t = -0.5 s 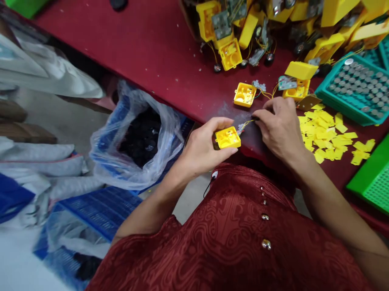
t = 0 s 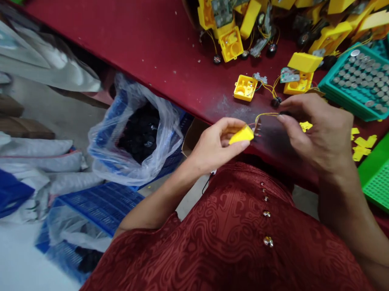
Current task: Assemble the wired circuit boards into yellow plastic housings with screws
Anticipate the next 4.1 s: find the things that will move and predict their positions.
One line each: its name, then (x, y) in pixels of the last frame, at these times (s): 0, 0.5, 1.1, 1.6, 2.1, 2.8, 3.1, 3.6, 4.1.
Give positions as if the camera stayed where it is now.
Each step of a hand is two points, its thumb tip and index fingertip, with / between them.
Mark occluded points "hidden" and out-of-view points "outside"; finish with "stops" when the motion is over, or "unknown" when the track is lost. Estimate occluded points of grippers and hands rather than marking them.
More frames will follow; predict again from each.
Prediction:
yellow plastic housing: (242, 135) (249, 135) (246, 137) (237, 119) (241, 135) (259, 143) (258, 134) (279, 130) (282, 133)
circuit board with wired buzzer: (257, 129) (267, 124) (263, 128) (267, 101) (256, 127) (276, 123) (274, 134) (293, 118) (296, 122)
left hand: (249, 140)/(247, 129) (246, 125)/(255, 130) (263, 150)/(253, 127) (242, 126)/(238, 106) (251, 130)/(245, 130) (272, 141)/(264, 138) (259, 123)/(265, 133) (282, 128)/(287, 121) (286, 133)/(285, 121)
right hand: (279, 115)/(274, 105) (287, 120)/(280, 108) (274, 130)/(266, 128) (292, 97)/(283, 101) (284, 130)/(280, 127) (287, 118)/(283, 120) (299, 130)/(292, 127) (286, 134)/(280, 131) (287, 138)/(278, 135)

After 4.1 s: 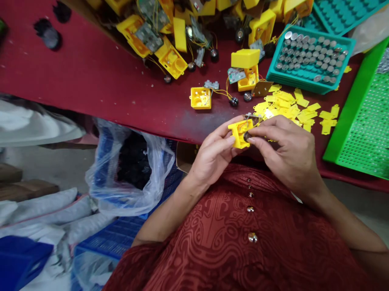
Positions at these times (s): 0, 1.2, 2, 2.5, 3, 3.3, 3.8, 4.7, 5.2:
yellow plastic housing: (241, 133) (246, 139) (223, 131) (229, 137) (228, 133) (231, 130) (231, 128) (236, 128) (239, 129)
circuit board with wired buzzer: (253, 118) (271, 131) (234, 142) (229, 160) (230, 153) (232, 147) (237, 124) (245, 130) (245, 132)
left hand: (241, 135)/(245, 118) (269, 153)/(253, 129) (233, 148)/(229, 116) (242, 142)/(242, 124) (244, 139)/(246, 117) (243, 135)/(244, 117) (245, 152)/(242, 110) (247, 141)/(246, 107) (242, 140)/(249, 106)
right hand: (249, 136)/(242, 135) (292, 110)/(268, 133) (240, 143)/(239, 145) (235, 160)/(232, 167) (237, 156)/(230, 159) (236, 152)/(236, 154) (244, 123)/(247, 126) (251, 128)/(255, 133) (251, 130)/(254, 133)

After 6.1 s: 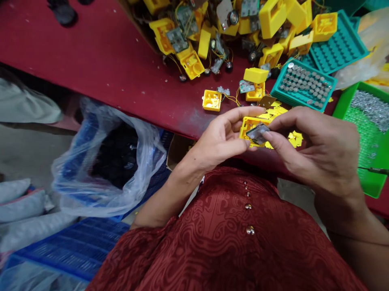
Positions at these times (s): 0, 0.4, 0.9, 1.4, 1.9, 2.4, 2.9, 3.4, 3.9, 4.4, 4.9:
yellow plastic housing: (253, 130) (254, 127) (254, 129) (254, 127) (257, 125) (258, 124) (258, 125) (257, 125) (260, 142) (256, 144) (249, 133)
circuit board with wired buzzer: (258, 133) (256, 132) (257, 133) (258, 131) (261, 127) (262, 128) (259, 128) (261, 133) (290, 117) (281, 120) (282, 113)
left hand: (266, 144)/(266, 114) (269, 141)/(267, 113) (269, 145)/(264, 111) (260, 141)/(263, 108) (262, 139)/(263, 110) (269, 144)/(267, 109) (270, 131)/(265, 112) (255, 125)/(259, 111) (263, 145)/(269, 127) (275, 140)/(264, 139) (270, 135)/(258, 128)
right hand: (265, 132)/(267, 134) (265, 129)/(263, 132) (262, 127)/(255, 130) (261, 125)/(257, 131) (267, 122)/(259, 126) (267, 121)/(261, 129) (269, 122)/(261, 116) (269, 133)/(265, 132) (290, 104)/(288, 105) (283, 118)/(277, 106) (277, 113)/(287, 110)

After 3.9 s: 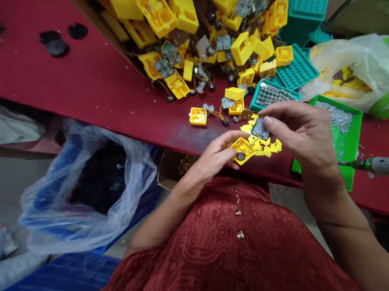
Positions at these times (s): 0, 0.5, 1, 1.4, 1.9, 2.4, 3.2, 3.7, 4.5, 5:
yellow plastic housing: (242, 150) (240, 152) (233, 143) (229, 134) (228, 133) (240, 141) (243, 145) (249, 147) (255, 151) (256, 151)
circuit board with wired buzzer: (261, 128) (257, 129) (256, 124) (233, 123) (229, 145) (237, 156) (247, 150) (252, 150) (259, 155) (261, 154)
left hand: (244, 153)/(249, 136) (255, 147)/(246, 147) (250, 143)/(241, 137) (240, 125)/(234, 123) (220, 142)/(231, 117) (246, 145)/(242, 127) (244, 157)/(249, 133) (252, 154)/(253, 134) (260, 163)/(252, 141) (262, 162)/(256, 141)
right hand: (259, 117)/(258, 118) (257, 128)/(252, 119) (251, 125)/(259, 122) (235, 123)/(236, 122) (237, 149)/(228, 152) (250, 160)/(237, 160) (255, 147)/(251, 148) (261, 150)/(258, 151) (268, 153)/(264, 154) (270, 154)/(265, 157)

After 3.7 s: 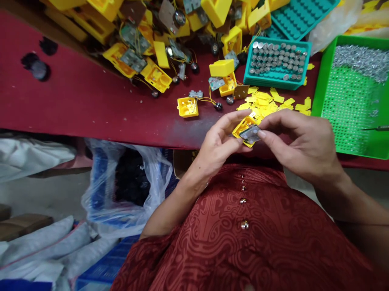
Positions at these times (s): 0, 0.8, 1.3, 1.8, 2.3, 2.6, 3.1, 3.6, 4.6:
yellow plastic housing: (246, 131) (255, 134) (257, 134) (258, 133) (254, 132) (253, 132) (253, 133) (255, 137) (249, 137)
circuit board with wired buzzer: (250, 134) (260, 138) (263, 137) (262, 138) (256, 137) (255, 135) (255, 135) (257, 139) (250, 138)
left hand: (251, 139)/(250, 114) (262, 147)/(251, 122) (265, 145)/(255, 121) (263, 149)/(259, 120) (258, 149)/(261, 117) (255, 147)/(260, 121) (255, 148)/(257, 123) (256, 151)/(260, 129) (255, 137)/(256, 125)
right hand: (261, 132)/(257, 134) (270, 133)/(266, 136) (273, 135)/(268, 139) (272, 136)/(266, 139) (266, 134)/(258, 137) (262, 131)/(254, 135) (262, 130)/(253, 133) (266, 131)/(258, 137) (260, 138)/(253, 137)

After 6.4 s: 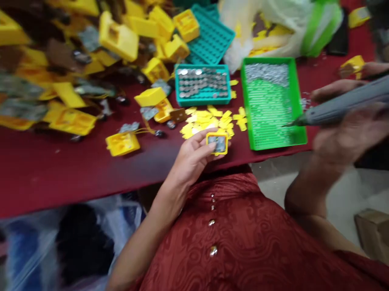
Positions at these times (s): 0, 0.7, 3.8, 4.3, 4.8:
yellow plastic housing: (217, 143) (236, 140) (244, 152) (229, 147) (191, 142)
circuit board with wired buzzer: (217, 144) (237, 141) (245, 152) (229, 148) (189, 143)
gray electric screwdriver: (356, 101) (375, 77) hidden hidden (365, 107)
left hand: (226, 142)/(220, 131) (245, 138)/(238, 133) (247, 156)/(250, 146) (237, 145)/(229, 136) (192, 138)/(188, 123)
right hand: (250, 112)/(255, 85) (359, 68)/(318, 67) unknown

